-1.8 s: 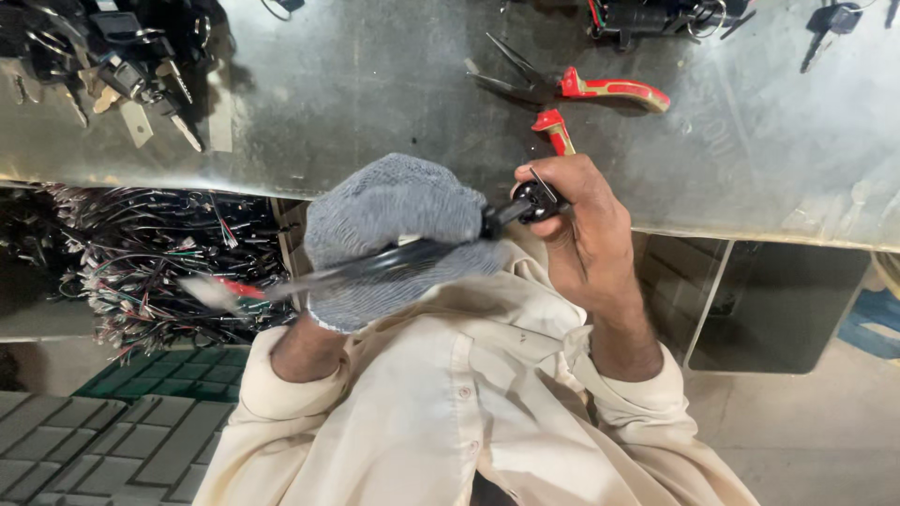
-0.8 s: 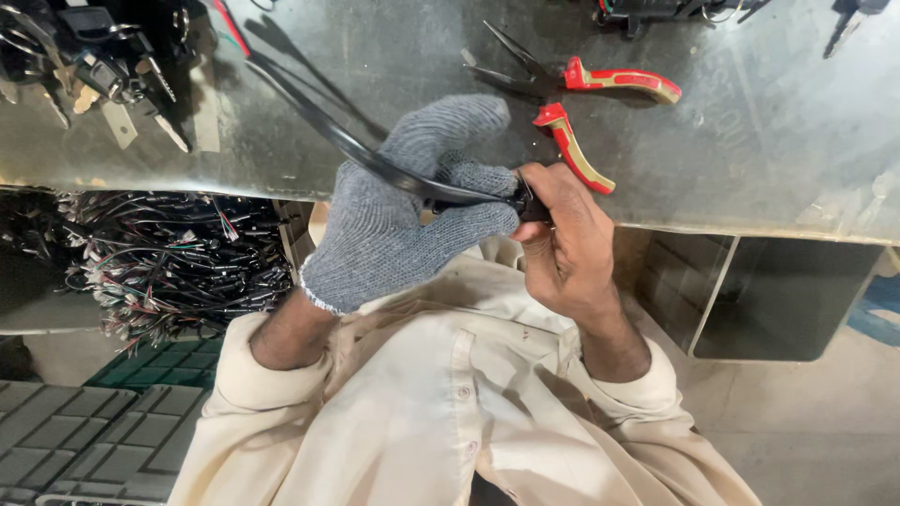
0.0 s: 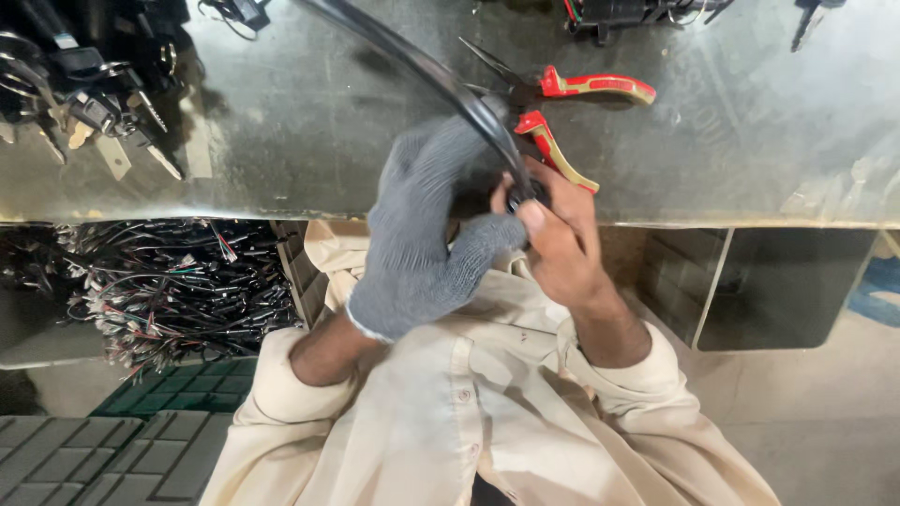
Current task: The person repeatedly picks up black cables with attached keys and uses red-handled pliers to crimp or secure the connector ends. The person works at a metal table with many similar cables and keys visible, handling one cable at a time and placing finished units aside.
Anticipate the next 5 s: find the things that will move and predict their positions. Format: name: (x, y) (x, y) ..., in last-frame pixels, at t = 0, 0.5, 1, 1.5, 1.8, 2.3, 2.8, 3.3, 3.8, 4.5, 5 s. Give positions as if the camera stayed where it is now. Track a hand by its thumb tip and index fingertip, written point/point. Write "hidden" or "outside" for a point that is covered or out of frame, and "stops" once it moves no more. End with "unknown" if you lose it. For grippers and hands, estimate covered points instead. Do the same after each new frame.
red-handled needle-nose pliers: (537, 98) (537, 98) (537, 98) (678, 134) (532, 209) (512, 209) (520, 227) (533, 238) (502, 234) (491, 191) (516, 127)
black key switch with cable: (495, 138) (449, 273) (460, 133) (546, 205) (542, 213) (503, 207) (516, 214) (537, 212) (502, 188) (440, 185) hidden
left hand: (519, 228)/(498, 145) (498, 325)/(513, 290) (466, 210)/(468, 138) (484, 270)/(505, 221) (496, 290)/(496, 209) (481, 281)/(440, 160) (495, 278)/(456, 179) (467, 256)/(471, 199) (431, 245)/(435, 183) (451, 235)/(408, 128) (87, 70)/outside
right hand: (528, 218)/(504, 196) (519, 304)/(472, 229) (512, 244)/(529, 151) (553, 182)/(560, 141) (504, 203)/(517, 176) (487, 222)/(488, 194) (502, 232)/(506, 203) (509, 226)/(524, 216) (482, 234)/(498, 206) (471, 207)/(484, 173) (527, 60)/outside

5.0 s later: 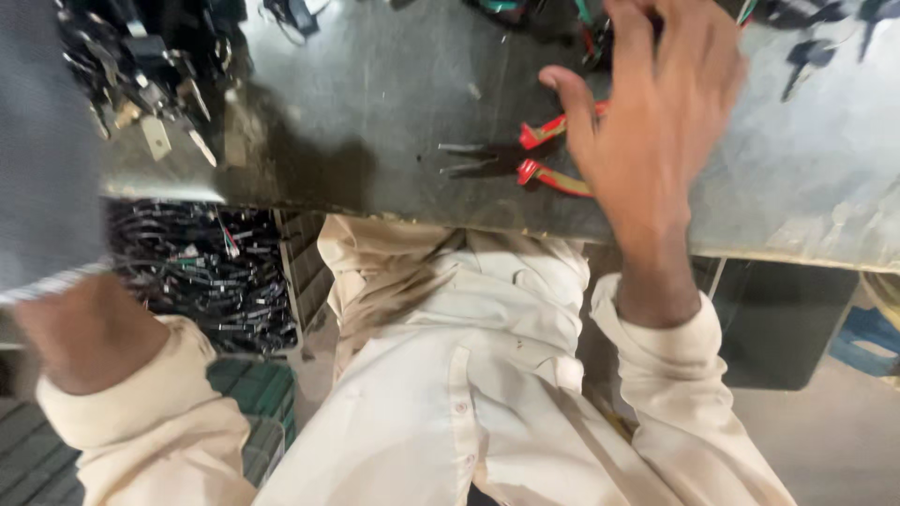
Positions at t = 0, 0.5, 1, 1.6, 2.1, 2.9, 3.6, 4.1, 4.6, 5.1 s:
black key switch with cable: hidden (772, 151) (593, 219) (777, 171) (347, 297) (554, 426) (475, 150) (462, 242) (490, 204) (455, 263)
left hand: (154, 61)/outside (577, 287)/(581, 175) (591, 323)/(587, 303) (595, 214)/(615, 198) (202, 238)/(277, 158) (536, 448)/(524, 369) (554, 175)/(558, 114) (522, 270)/(512, 177) (552, 278)/(579, 187) (520, 310)/(538, 272)
right hand: (543, 90)/(600, 37) (805, 245)/(813, 214) (617, 171)/(563, 178) (858, 192)/(766, 207) (381, 322)/(391, 306) outside (559, 225)/(531, 177) (545, 249)/(549, 204) (542, 257)/(517, 235) (521, 302)/(477, 236)

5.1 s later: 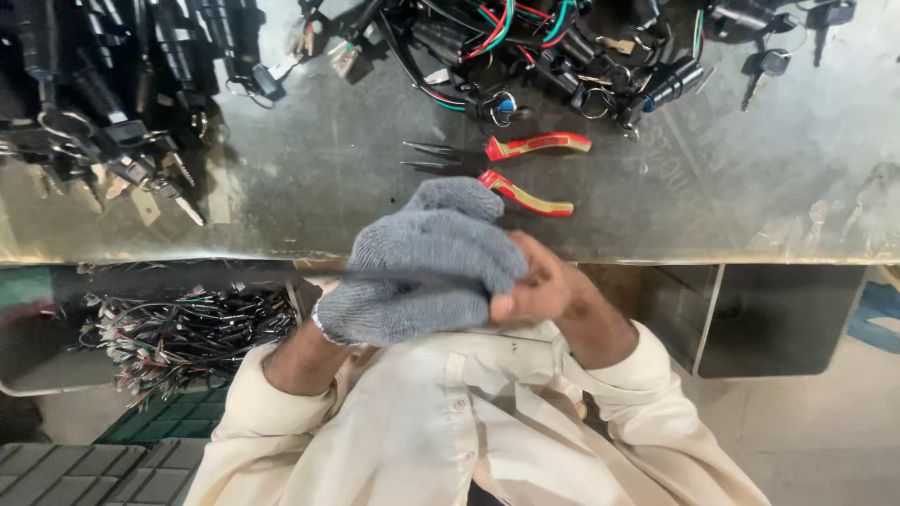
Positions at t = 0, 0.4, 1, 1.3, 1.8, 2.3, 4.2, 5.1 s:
red-handled needle-nose pliers: (491, 164) (491, 164) (608, 201) (526, 223) (525, 224) (542, 239) (589, 144) (589, 144)
black key switch with cable: (429, 280) (470, 156) (515, 182) (532, 215) (496, 201) (535, 216) hidden hidden
left hand: (476, 317)/(489, 284) (481, 224)/(495, 158) (457, 252)/(478, 200) (441, 281)/(449, 190) (492, 268)/(457, 169) (491, 275)/(484, 193) (482, 64)/(481, 13) (459, 256)/(480, 226)
right hand: (496, 309)/(454, 251) (496, 257)/(525, 181) (528, 217)/(537, 180) (477, 217)/(517, 198) (510, 237)/(523, 194) (510, 219)/(533, 214) (520, 0)/(535, 10) (581, 217)/(513, 173)

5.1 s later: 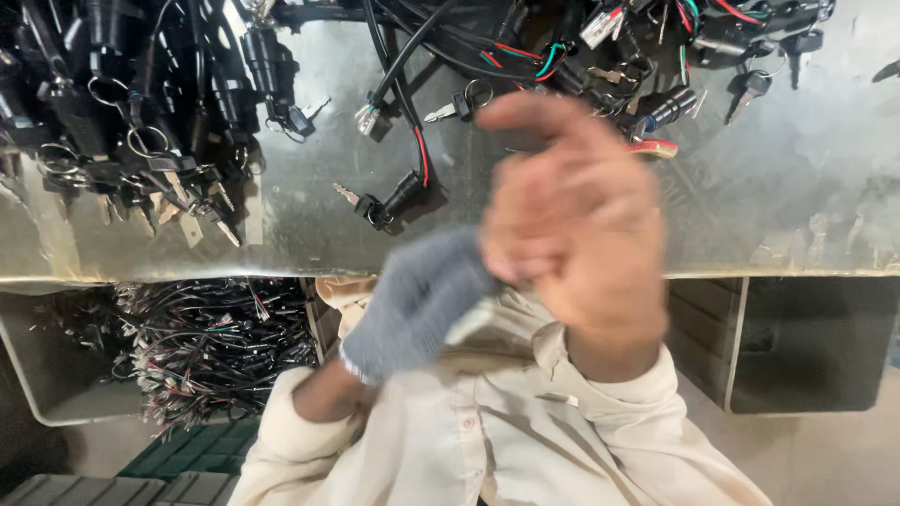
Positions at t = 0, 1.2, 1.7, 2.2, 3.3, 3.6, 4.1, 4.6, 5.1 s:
red-handled needle-nose pliers: (633, 152) (633, 152) (633, 152) (633, 152) (633, 152) (633, 152) (633, 152) (633, 152) (594, 168)
black key switch with cable: (499, 274) (638, 335) (526, 252) (460, 230) (477, 189) (492, 186) (475, 208) (480, 229) (482, 183)
left hand: (470, 268)/(489, 241) (632, 382)/(616, 319) (514, 257)/(551, 274) (498, 252)/(461, 183) (511, 240)/(475, 167) (517, 247)/(503, 171) (515, 277)/(528, 223) (528, 285)/(531, 264) (480, 235)/(490, 198)
right hand: (571, 220)/(514, 189) outside (755, 138)/(699, 136) (530, 237)/(527, 194) (525, 246)/(519, 203) (533, 236)/(509, 218) (512, 259)/(491, 245) (527, 297)/(520, 234) (566, 207)/(617, 155)

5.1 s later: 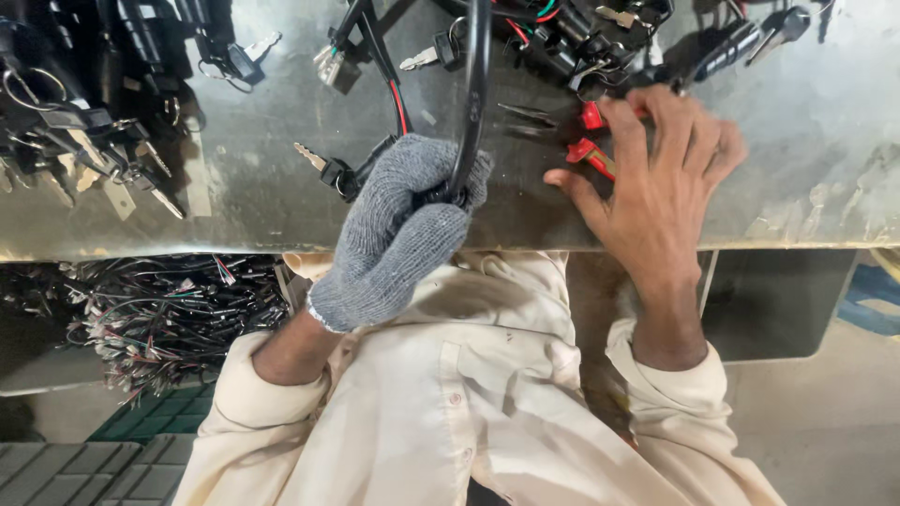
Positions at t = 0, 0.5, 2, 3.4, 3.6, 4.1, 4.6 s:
red-handled needle-nose pliers: (586, 135) (577, 216) (549, 235) (613, 129) stops
black key switch with cable: (465, 155) (546, 197) (550, 186) hidden hidden hidden hidden
black key switch with cable: (399, 115) (399, 115) (399, 115) (399, 115) (399, 115) (547, 252) (422, 243)
left hand: (463, 214)/(474, 171) (510, 253)/(526, 194) (469, 252)/(494, 194) (222, 97)/outside (448, 167)/(378, 100) (464, 282)/(473, 257) (269, 178)/(312, 136)
right hand: (553, 175)/(612, 120) (533, 196)/(548, 175) (524, 225)/(548, 200) (541, 149)/(636, 97) (556, 148)/(639, 114) (634, 189)/(580, 251) (423, 261)/(446, 252)

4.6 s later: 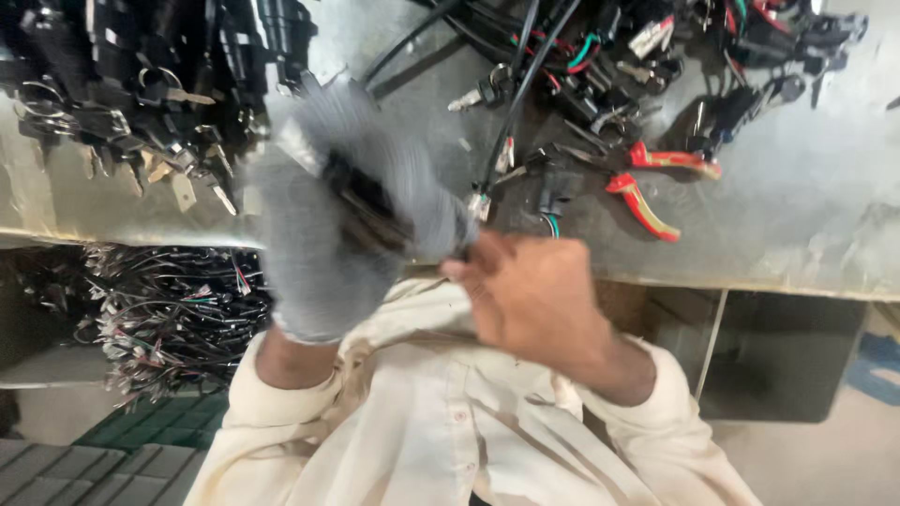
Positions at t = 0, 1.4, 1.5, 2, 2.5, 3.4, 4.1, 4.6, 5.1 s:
red-handled needle-nose pliers: (629, 169) (629, 169) (629, 169) (629, 169) (629, 169) (629, 169) (633, 188) (572, 224) (561, 232)
black key switch with cable: (457, 250) (480, 189) (454, 195) (473, 198) (490, 195) (487, 249) (569, 189) (574, 221) (569, 211)
left hand: (342, 177)/(380, 147) (509, 223)/(511, 191) (501, 217)/(493, 185) (521, 241)/(479, 156) (520, 237)/(500, 162) (539, 300)/(547, 281) (519, 235)/(531, 204) (497, 282)/(507, 236) (538, 278)/(529, 174)
right hand: (452, 272)/(474, 265) (522, 245)/(505, 199) (518, 242)/(521, 197) (536, 236)/(550, 194) (545, 238)/(548, 200) (524, 313)/(504, 251) (612, 199)/(655, 185) (540, 218)/(562, 194) (534, 230)/(549, 210)

